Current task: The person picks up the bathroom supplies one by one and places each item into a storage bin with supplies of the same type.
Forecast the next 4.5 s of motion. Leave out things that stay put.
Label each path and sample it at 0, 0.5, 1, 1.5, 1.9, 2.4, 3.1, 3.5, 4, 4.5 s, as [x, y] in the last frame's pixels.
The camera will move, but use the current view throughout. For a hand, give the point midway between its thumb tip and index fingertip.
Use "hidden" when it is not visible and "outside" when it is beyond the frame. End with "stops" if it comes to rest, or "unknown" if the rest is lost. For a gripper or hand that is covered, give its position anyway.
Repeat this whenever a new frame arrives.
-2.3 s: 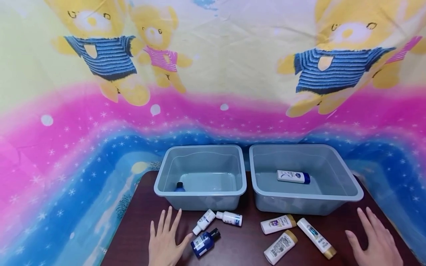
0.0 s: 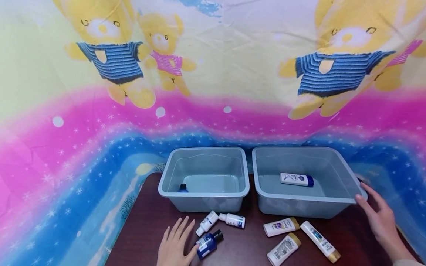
left hand: [198, 233] [208, 241] [221, 248] [240, 250] [249, 249] [259, 247] [272, 249] [282, 250] [291, 249] [295, 249]

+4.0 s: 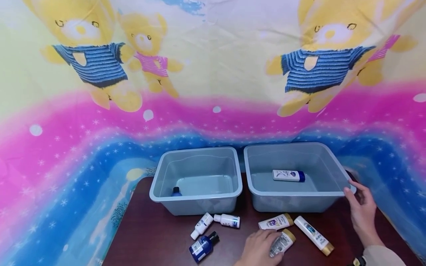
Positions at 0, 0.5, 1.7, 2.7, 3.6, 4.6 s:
white bottle with gold cap and gray label: [279, 246] [279, 246] [282, 247] [283, 248] [286, 246] [289, 234]
left hand: [286, 245] [290, 246] [288, 245] [289, 248] [294, 248] [296, 235]

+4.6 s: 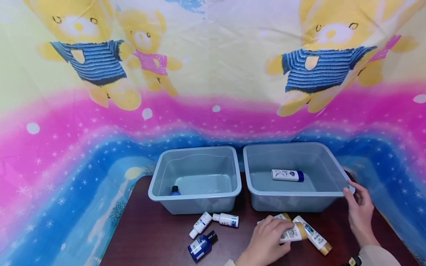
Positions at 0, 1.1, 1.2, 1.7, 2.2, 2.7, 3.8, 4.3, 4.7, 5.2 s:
white bottle with gold cap and gray label: [288, 233] [294, 222] [296, 222] [297, 214] [301, 208] [301, 203] [294, 190] [292, 187] [286, 182] [283, 176]
left hand: [295, 235] [301, 224] [302, 223] [303, 215] [307, 210] [308, 205] [299, 192] [297, 188] [293, 184] [289, 178]

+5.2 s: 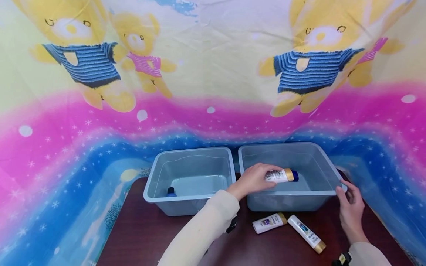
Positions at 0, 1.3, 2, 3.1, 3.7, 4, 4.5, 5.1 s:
white bottle with gold cap and gray label: [277, 176] [268, 176] [267, 176] hidden hidden hidden hidden hidden
left hand: [283, 178] [273, 178] [272, 178] [276, 177] [278, 181] [280, 183] [281, 188] [280, 195]

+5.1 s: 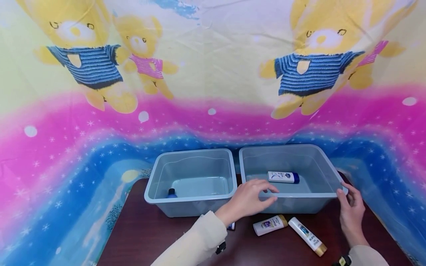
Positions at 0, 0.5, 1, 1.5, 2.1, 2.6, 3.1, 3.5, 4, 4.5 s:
left hand: [280, 197] [279, 203] [277, 213] [271, 219] [270, 223] [274, 224] [274, 223] [276, 224] stops

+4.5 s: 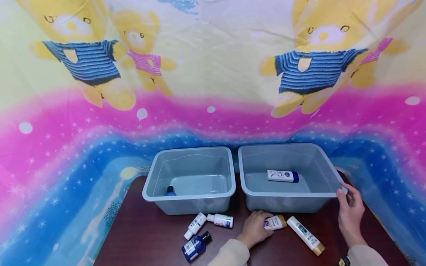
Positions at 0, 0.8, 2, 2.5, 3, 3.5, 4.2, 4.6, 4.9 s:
white bottle with gold cap and purple label: [270, 223] [272, 222] [280, 223] [282, 223] [287, 223] [291, 224] [297, 220] [300, 219] [298, 215]
left hand: [275, 225] [277, 224] [284, 223] [287, 224] [291, 224] [295, 224] [301, 222] [302, 220] [301, 216]

